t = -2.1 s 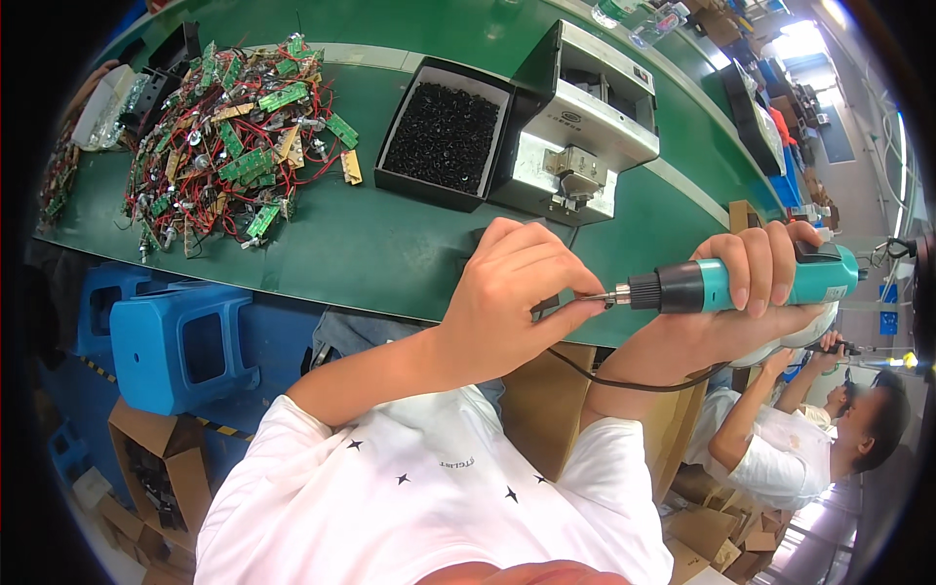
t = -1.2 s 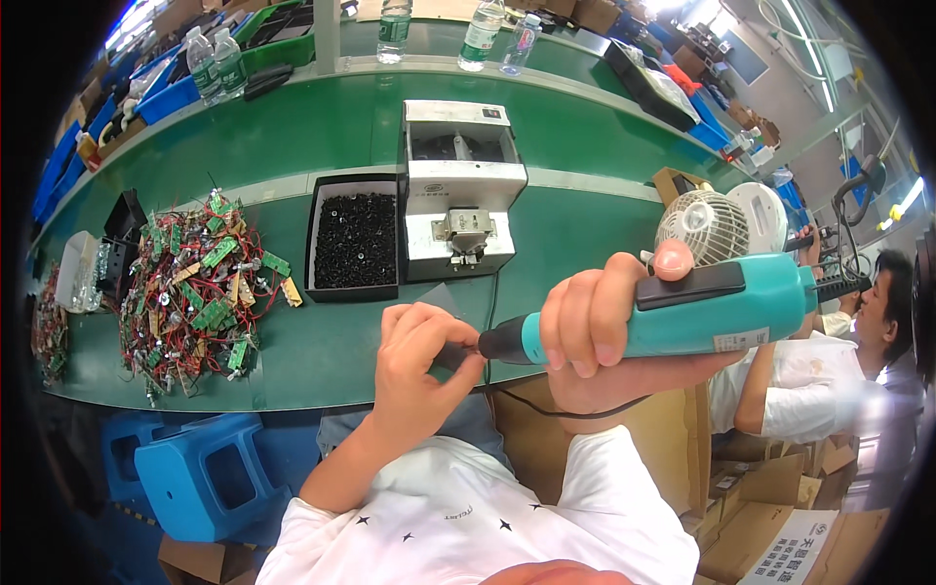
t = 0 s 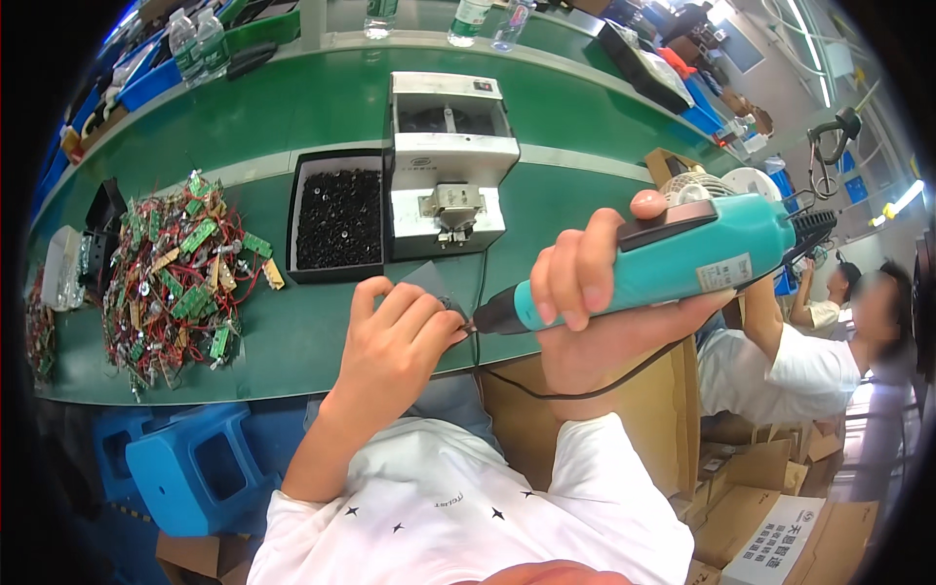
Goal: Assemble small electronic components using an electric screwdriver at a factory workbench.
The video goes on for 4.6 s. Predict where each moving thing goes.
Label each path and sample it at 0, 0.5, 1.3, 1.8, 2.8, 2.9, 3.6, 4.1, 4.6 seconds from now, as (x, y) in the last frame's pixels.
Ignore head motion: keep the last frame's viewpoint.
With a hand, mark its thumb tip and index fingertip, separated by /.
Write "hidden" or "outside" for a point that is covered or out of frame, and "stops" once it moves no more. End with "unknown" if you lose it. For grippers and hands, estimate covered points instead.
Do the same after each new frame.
teal electric screwdriver: (651, 266) (651, 300) (528, 268) (564, 234) (639, 142) (642, 151) (613, 175) stops
black plastic housing with bracket: (433, 300) (439, 320) (442, 306) (427, 308) (356, 94) (352, 81) stops
black plastic housing with bracket: hidden hidden hidden hidden (706, 153) (706, 153) (614, 137) (554, 379) (377, 318)
left hand: (460, 326)/(456, 325) (465, 331)/(444, 294) (454, 334)/(432, 265) (450, 337)/(409, 270) (294, 65)/(278, 59) (271, 68)/(256, 57) (372, 377)/(378, 361) (488, 351)/(513, 312) (364, 305)/(358, 309)
right hand: (745, 309)/(655, 184) (745, 345)/(645, 200) (711, 316)/(568, 167) (673, 295)/(477, 198) (555, 145)/(587, 122) (586, 152)/(598, 120) (616, 141)/(615, 134) (630, 384)/(621, 386) (410, 370)/(413, 345)

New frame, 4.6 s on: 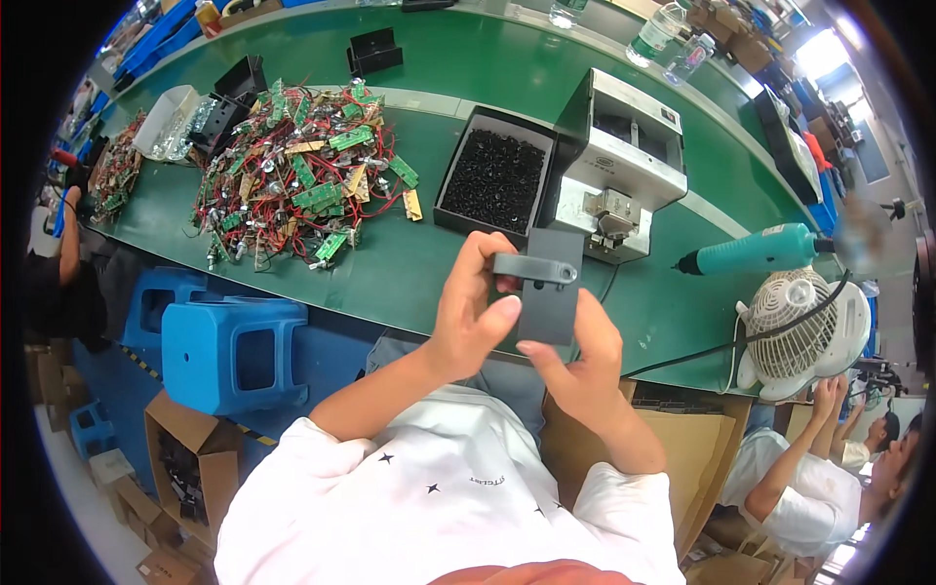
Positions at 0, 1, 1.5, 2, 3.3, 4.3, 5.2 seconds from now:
teal electric screwdriver: (753, 252) (743, 228) (732, 183) (738, 205) (798, 239) (748, 206) (747, 196)
black plastic housing with bracket: (547, 285) (563, 288) (562, 292) hidden (483, 229) outside hidden
left hand: (509, 268)/(502, 269) (537, 299)/(529, 301) (541, 302)/(531, 302) unknown
right hand: (524, 345)/(536, 323) (760, 249)/(735, 191) (779, 219)/(709, 129) (799, 238)/(708, 140) (768, 235)/(772, 202) (709, 201)/(739, 192) (703, 192)/(734, 181)

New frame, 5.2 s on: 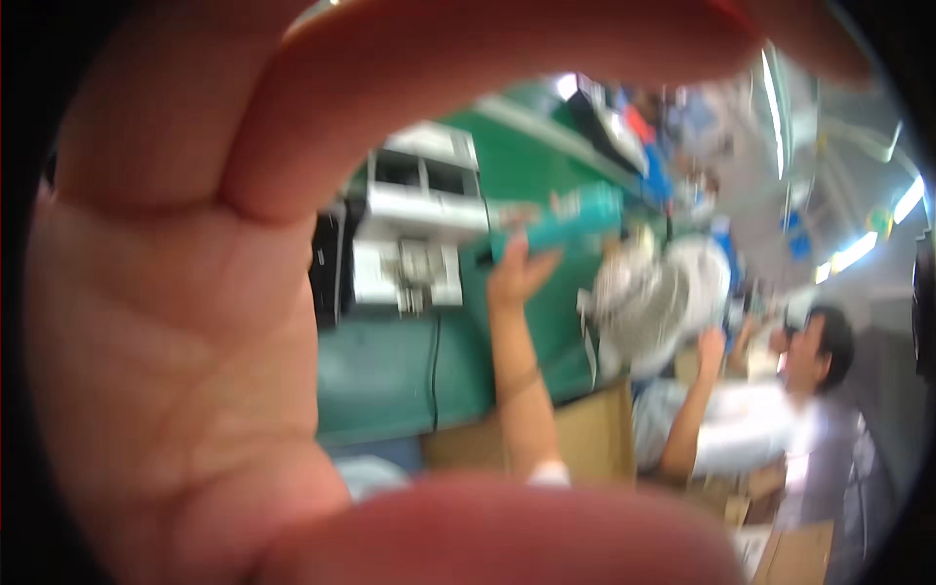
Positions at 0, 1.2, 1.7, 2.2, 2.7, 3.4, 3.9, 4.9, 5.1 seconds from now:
teal electric screwdriver: (556, 227) (559, 275) stops
left hand: (196, 464)/(73, 313) (447, 525)/(448, 514) (402, 493)/(389, 493) (389, 495)/(383, 490) (362, 485)/(353, 482) (260, 517)/(244, 505) (282, 549)/(277, 544) (411, 478)/(410, 467) (412, 476)/(418, 462)
right hand: (511, 228)/(544, 206) (511, 225)/(498, 229) (483, 238)/(470, 240) (520, 227)/(505, 226) (531, 219)/(521, 215) (524, 227)/(513, 215) (516, 236)/(511, 221) (517, 222)/(512, 242) (519, 228)/(515, 248)

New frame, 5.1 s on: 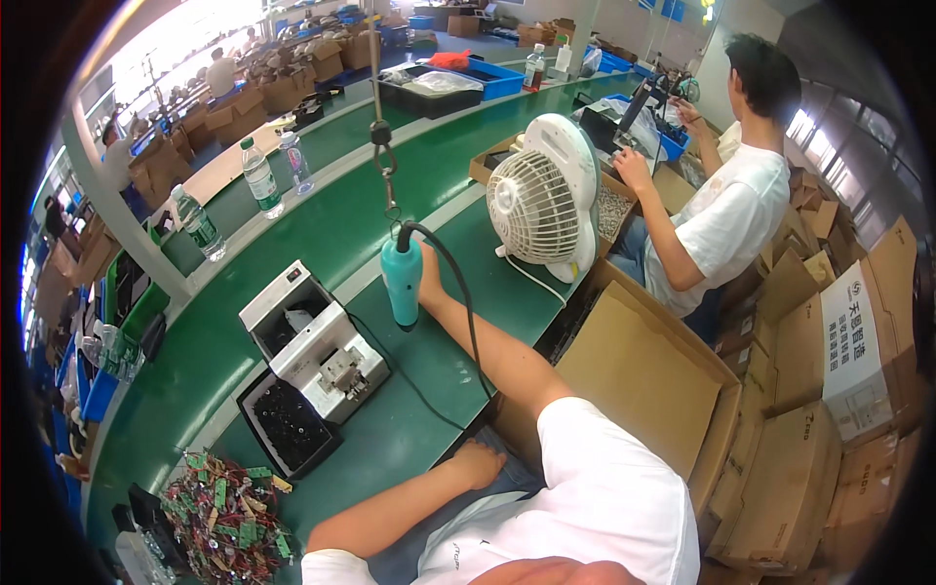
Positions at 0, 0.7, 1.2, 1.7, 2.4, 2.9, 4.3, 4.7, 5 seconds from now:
right hand: (391, 249)/(403, 263) (384, 249)/(396, 262) (376, 251)/(377, 268) stops

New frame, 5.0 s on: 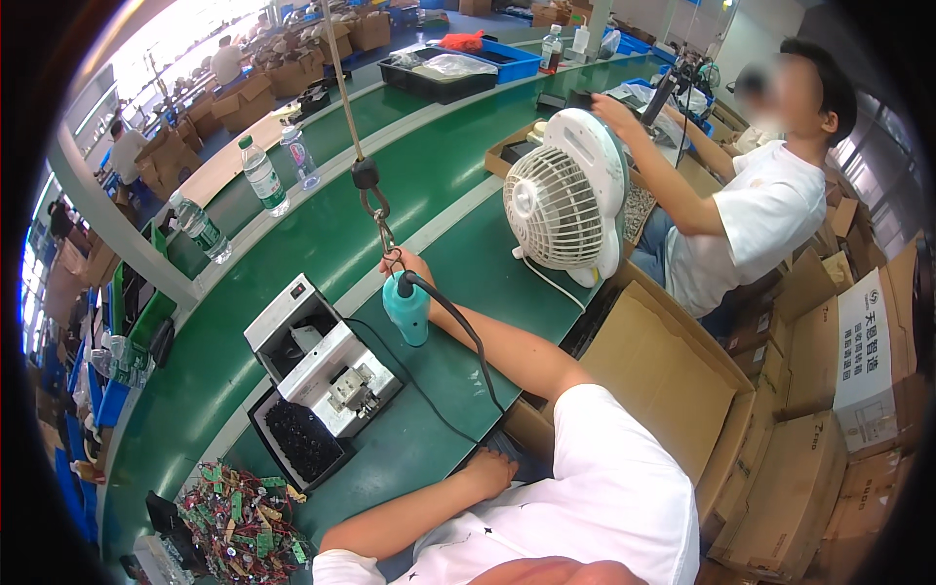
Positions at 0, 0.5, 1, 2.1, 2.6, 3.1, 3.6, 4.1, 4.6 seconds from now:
black plastic housing with bracket: (550, 102) (550, 102) (550, 102) (550, 102) (550, 102) (550, 102) (550, 102) (550, 102) (320, 171)
left hand: (507, 481)/(505, 466) (510, 474)/(507, 469) (453, 504)/(451, 498) (461, 577)/(448, 576) (443, 563)/(436, 563) (436, 561)/(432, 553) (496, 508)/(493, 503) (514, 470)/(509, 468) (521, 472)/(520, 469)
right hand: (389, 254)/(386, 272) (384, 265)/(381, 275) (395, 263)/(393, 279) (406, 222)/(403, 229) (402, 234)/(397, 244) (397, 249)/(395, 253) (403, 246)/(401, 253) (431, 171)/(434, 163) (390, 171)/(400, 148)

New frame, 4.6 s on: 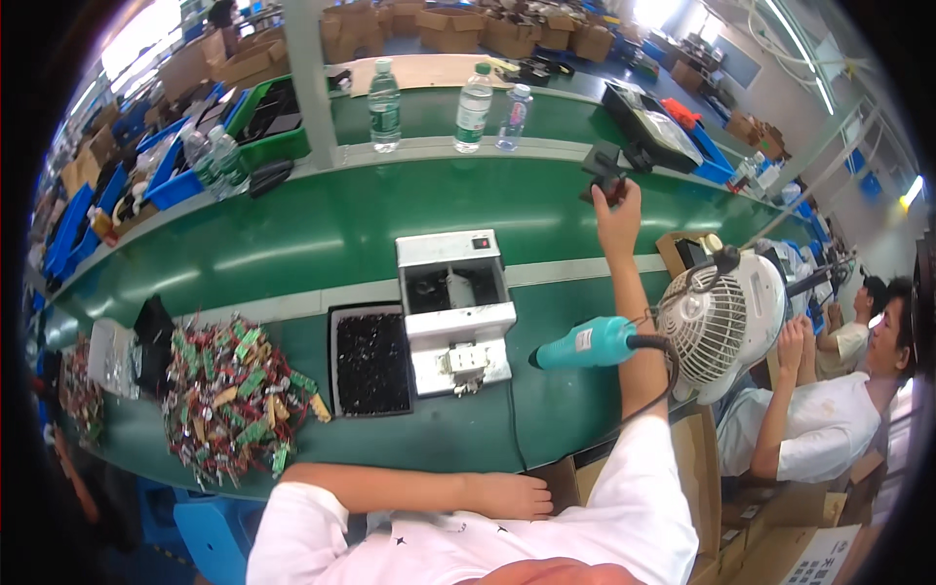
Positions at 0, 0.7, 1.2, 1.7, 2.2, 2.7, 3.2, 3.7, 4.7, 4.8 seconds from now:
teal electric screwdriver: (588, 345) (588, 345) (588, 345) (588, 345) (544, 329) (524, 321) (549, 371) (520, 387) (611, 316) (611, 316)
black plastic housing with bracket: (605, 173) (479, 302) (507, 329) (450, 444) (448, 428) (452, 427) (451, 427) (456, 426) (300, 273) (300, 273)
left hand: (534, 513)/(535, 510) (476, 302)/(471, 276) (485, 368)/(487, 359) (431, 464)/(435, 462) (433, 433)/(430, 438) (437, 436)/(433, 439) (436, 434)/(432, 437) (447, 439)/(432, 428) (251, 227)/(250, 211) (323, 217)/(333, 189)
right hand: (596, 194)/(615, 181) (527, 309)/(548, 281) (553, 317)/(546, 325) (613, 357)/(582, 331) (579, 376)/(498, 277) (567, 373)/(494, 282) (606, 401)/(499, 316) (554, 424)/(448, 349) (553, 213)/(552, 209) (577, 228)/(575, 227)

